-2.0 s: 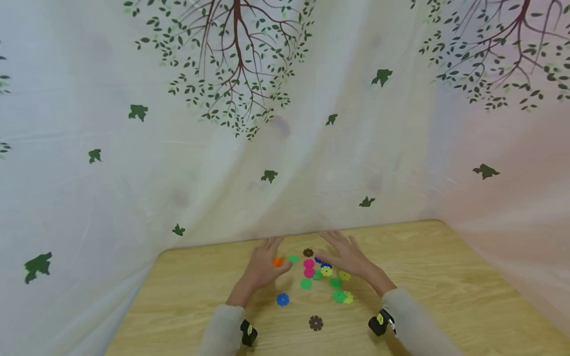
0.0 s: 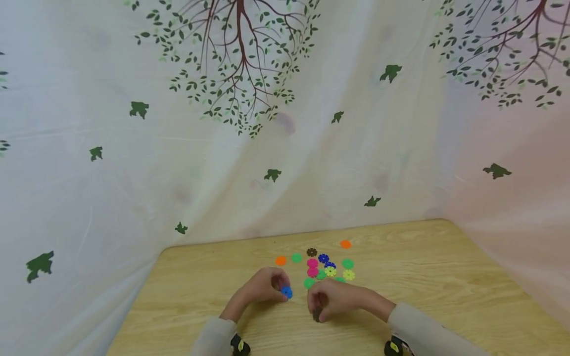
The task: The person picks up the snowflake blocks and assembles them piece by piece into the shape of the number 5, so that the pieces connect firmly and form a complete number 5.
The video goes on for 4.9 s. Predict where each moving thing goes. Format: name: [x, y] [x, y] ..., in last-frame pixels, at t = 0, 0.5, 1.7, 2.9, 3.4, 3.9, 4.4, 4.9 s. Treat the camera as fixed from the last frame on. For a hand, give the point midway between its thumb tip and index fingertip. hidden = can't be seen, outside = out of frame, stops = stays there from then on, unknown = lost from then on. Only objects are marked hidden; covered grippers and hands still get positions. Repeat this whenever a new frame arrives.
light blue snowflake block: [286, 293] [288, 278] [302, 245] stops
brown snowflake block: [317, 315] [318, 284] [311, 240] stops
left hand: [289, 293] [291, 276] [303, 242] stops
right hand: [316, 316] [315, 283] [314, 239] stops

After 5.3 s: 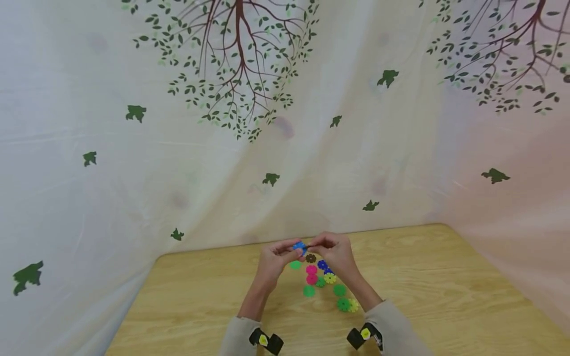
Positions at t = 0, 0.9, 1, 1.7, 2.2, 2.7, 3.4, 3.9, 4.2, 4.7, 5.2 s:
light blue snowflake block: [300, 248] [293, 251] stops
brown snowflake block: [309, 247] [301, 251] [302, 251] [300, 250] stops
green snowflake block: [344, 305] [344, 305] [344, 305] [344, 305] [343, 303] [336, 299] [327, 265] [317, 243] [313, 242] [310, 243] [308, 246]
right hand: [309, 246] [305, 248] [307, 247] [339, 293] [341, 304] [336, 300] [326, 264] [316, 239] [312, 239] [310, 240] [309, 242]

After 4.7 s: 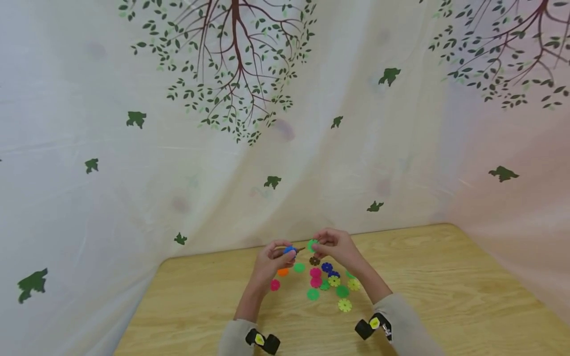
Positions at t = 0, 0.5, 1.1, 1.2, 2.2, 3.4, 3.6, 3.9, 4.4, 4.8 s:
light blue snowflake block: [290, 250] [292, 251] [294, 254] [294, 254] [294, 258] [292, 269] [291, 268] [290, 266] stops
green snowflake block: [313, 245] [311, 248] [310, 250] [311, 250] [308, 252] [302, 252] [301, 251] [298, 248] [295, 244] [294, 243]
right hand: [313, 243] [311, 245] [313, 247] [313, 248] [308, 248] [327, 271] [333, 282] [340, 298] [344, 305] [342, 305]

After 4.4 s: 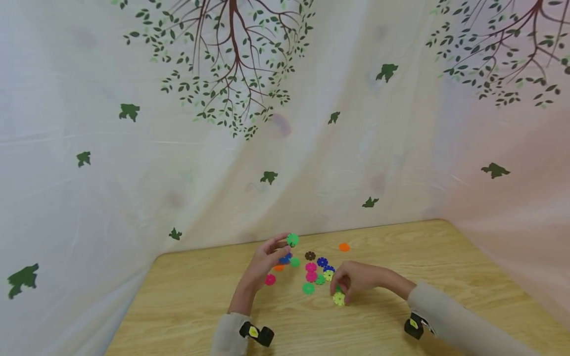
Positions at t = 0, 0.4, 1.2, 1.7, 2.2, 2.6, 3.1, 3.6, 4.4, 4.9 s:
light blue snowflake block: [285, 259] [283, 258] [283, 258] [284, 259] [284, 259] [285, 260] [285, 260] [285, 262] [274, 252] [274, 253]
yellow snowflake block: [338, 299] [337, 298] [325, 282] [315, 252] [310, 244] [307, 241] [305, 239] [303, 240] [298, 242] [297, 243]
right hand: [340, 299] [337, 299] [326, 277] [317, 250] [313, 242] [311, 241] [310, 239] [307, 241] [301, 243] [300, 244]

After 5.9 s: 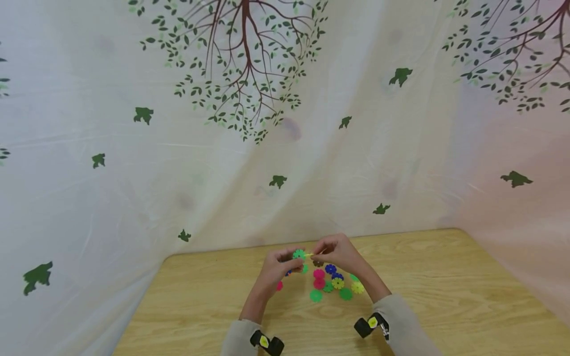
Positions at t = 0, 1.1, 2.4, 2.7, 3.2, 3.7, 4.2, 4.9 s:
green snowflake block: [346, 294] [346, 294] [346, 294] [346, 294] [346, 294] [344, 294] [345, 295] [332, 284]
right hand: [312, 257] [311, 258] [320, 263] [332, 276] [344, 291] [344, 295] [344, 297] [333, 280]

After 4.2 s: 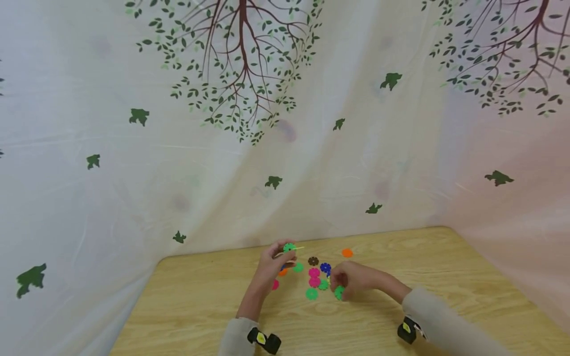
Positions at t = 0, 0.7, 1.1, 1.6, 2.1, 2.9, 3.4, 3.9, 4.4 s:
green snowflake block: [340, 293] [328, 283] [327, 277] [330, 270] [323, 252] [311, 246] [308, 246] stops
right hand: [340, 295] [329, 278] [327, 272] [329, 269] [324, 250] [312, 243] stops

